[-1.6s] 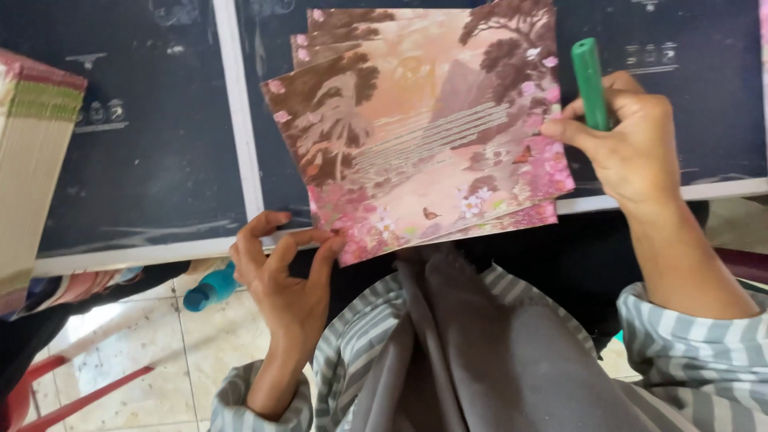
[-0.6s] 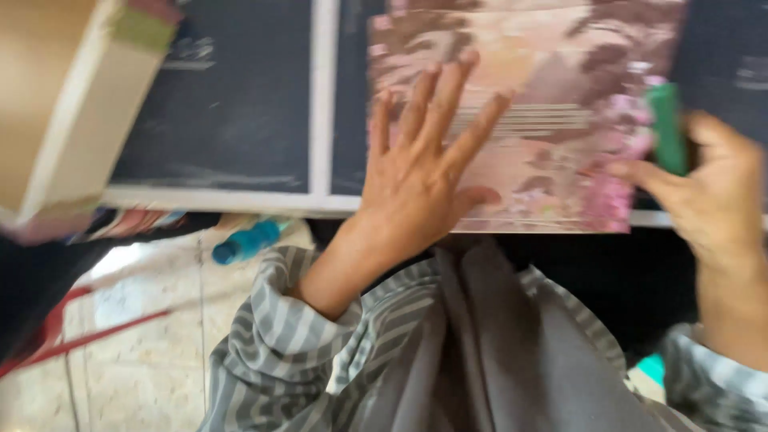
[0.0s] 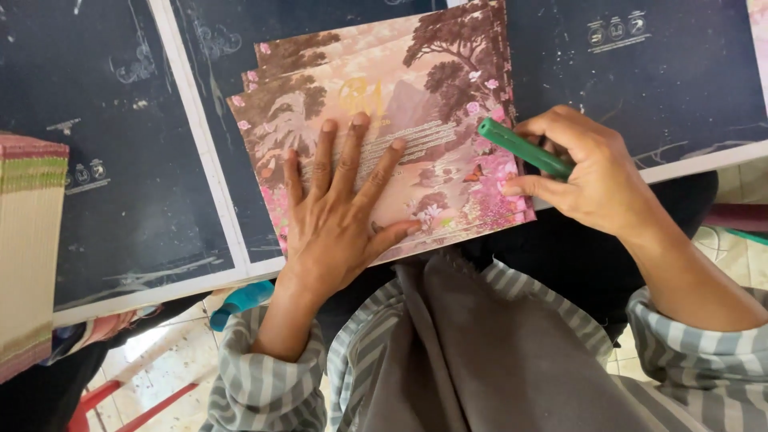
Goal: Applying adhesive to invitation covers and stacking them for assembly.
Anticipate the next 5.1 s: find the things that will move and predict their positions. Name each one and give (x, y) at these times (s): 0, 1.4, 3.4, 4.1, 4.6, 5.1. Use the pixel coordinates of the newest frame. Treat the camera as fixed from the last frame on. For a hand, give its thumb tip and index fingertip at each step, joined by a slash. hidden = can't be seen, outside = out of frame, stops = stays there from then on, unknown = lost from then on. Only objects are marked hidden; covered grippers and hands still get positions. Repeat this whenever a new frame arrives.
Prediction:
green plastic folding tool: (528, 151) (317, 184) (487, 155) (567, 166) (600, 170) (574, 174)
pink printed invitation sheet: hidden outside (98, 116) (364, 167) (387, 158) (377, 152)
left hand: (422, 225)/(400, 141) (440, 280)/(459, 250) unknown
right hand: (506, 194)/(515, 141) (350, 180)/(364, 169) (441, 161)/(435, 139) unknown

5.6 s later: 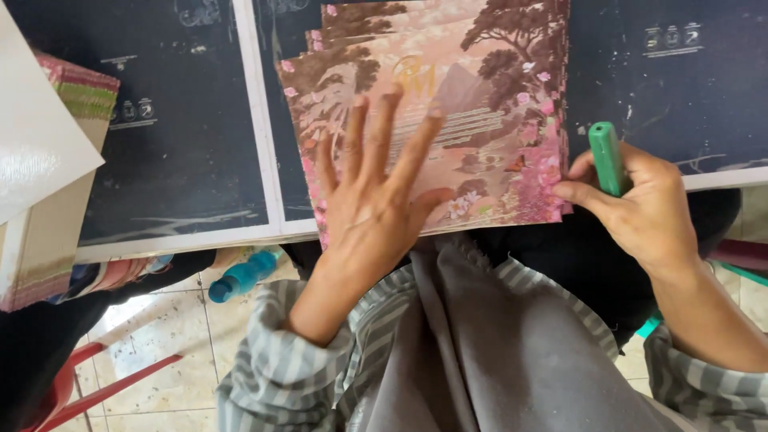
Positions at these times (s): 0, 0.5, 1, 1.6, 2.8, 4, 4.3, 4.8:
green plastic folding tool: (607, 162) (633, 154) (666, 129) (504, 178) outside stops
pink printed invitation sheet: (30, 132) (30, 132) (30, 132) (30, 132) (30, 132) outside outside outside
left hand: (451, 187)/(432, 114) (464, 184)/(447, 114) (466, 185)/(447, 113) (471, 190)/(444, 115) (463, 195)/(451, 125) (132, 75)/(75, 91) (98, 70)/outside (57, 65)/(0, 48)
right hand: (554, 186)/(571, 178) (551, 187)/(567, 182) (653, 145)/(659, 111) (525, 193)/(504, 185) unknown

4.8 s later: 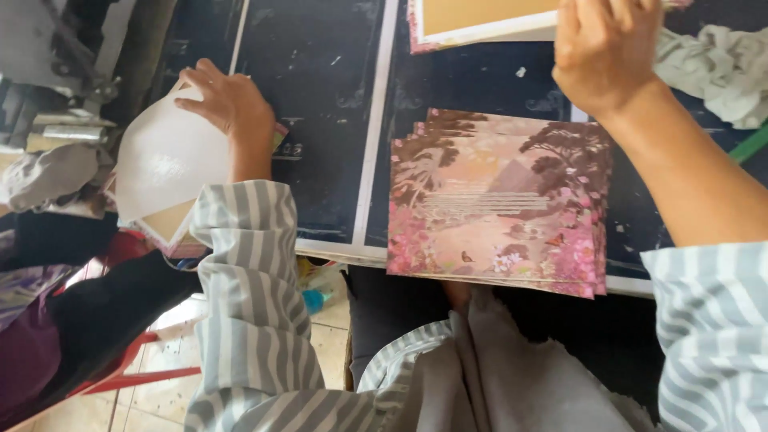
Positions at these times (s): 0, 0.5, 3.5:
pink printed invitation sheet: (178, 154) (167, 150) (479, 221)
brown-backed invitation cover: (516, 12) outside hidden
left hand: (255, 114)/(231, 100) (204, 89)/(186, 101) (389, 225)/(380, 189)
right hand: (583, 8)/(579, 26) (490, 31)/outside (606, 204)/(596, 169)

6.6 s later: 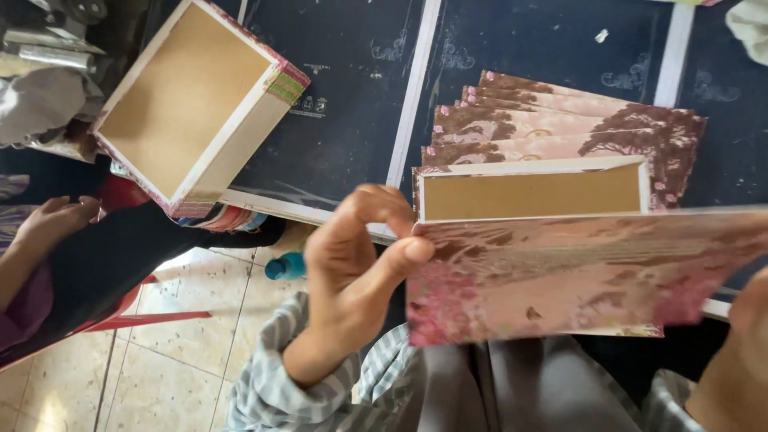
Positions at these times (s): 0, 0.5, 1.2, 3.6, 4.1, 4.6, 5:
pink printed invitation sheet: (570, 276) (546, 252) (540, 237) (538, 224) hidden hidden hidden
brown-backed invitation cover: hidden hidden hidden hidden (591, 212) (557, 218) (691, 225)
stack of pink invitation covers: (564, 126) (564, 126) (564, 126) (564, 126) (564, 126) (582, 113) (704, 90)
left hand: (424, 243)/(405, 240) (432, 222)/(423, 182) (434, 219)/(419, 174) (405, 249)/(393, 210) (399, 190)/(392, 154) (465, 142)/(432, 125) (486, 161)/(481, 115)

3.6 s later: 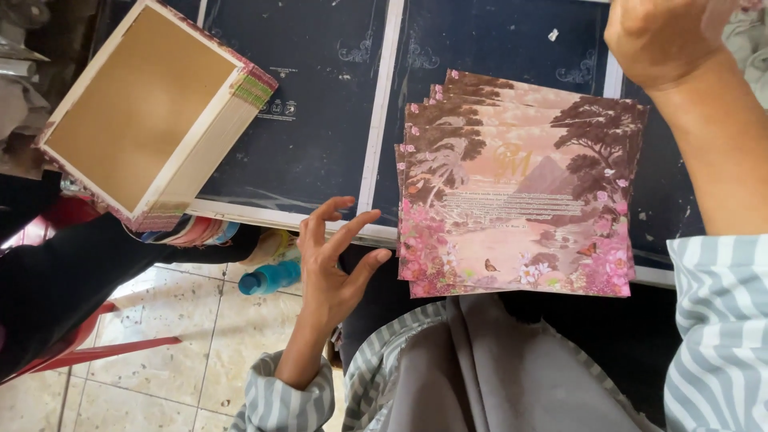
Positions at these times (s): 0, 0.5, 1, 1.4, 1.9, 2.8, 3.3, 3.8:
pink printed invitation sheet: hidden hidden (213, 90) (213, 90) (213, 90) (178, 111) (589, 229) (579, 236)
brown-backed invitation cover: hidden (574, 193) (534, 208) (663, 197) (659, 196) (553, 213) (600, 171) (600, 171)
stack of pink invitation covers: (534, 114) (534, 114) (552, 109) (661, 82) (624, 189) (550, 222) (600, 187) (600, 187)
left hand: (391, 250)/(377, 211) (382, 191)/(371, 157) (443, 141)/(408, 127) (466, 157)/(458, 114) (505, 254)/(482, 101) (251, 50)/(245, 33) (398, 245)/(404, 223) (452, 185)/(444, 157)

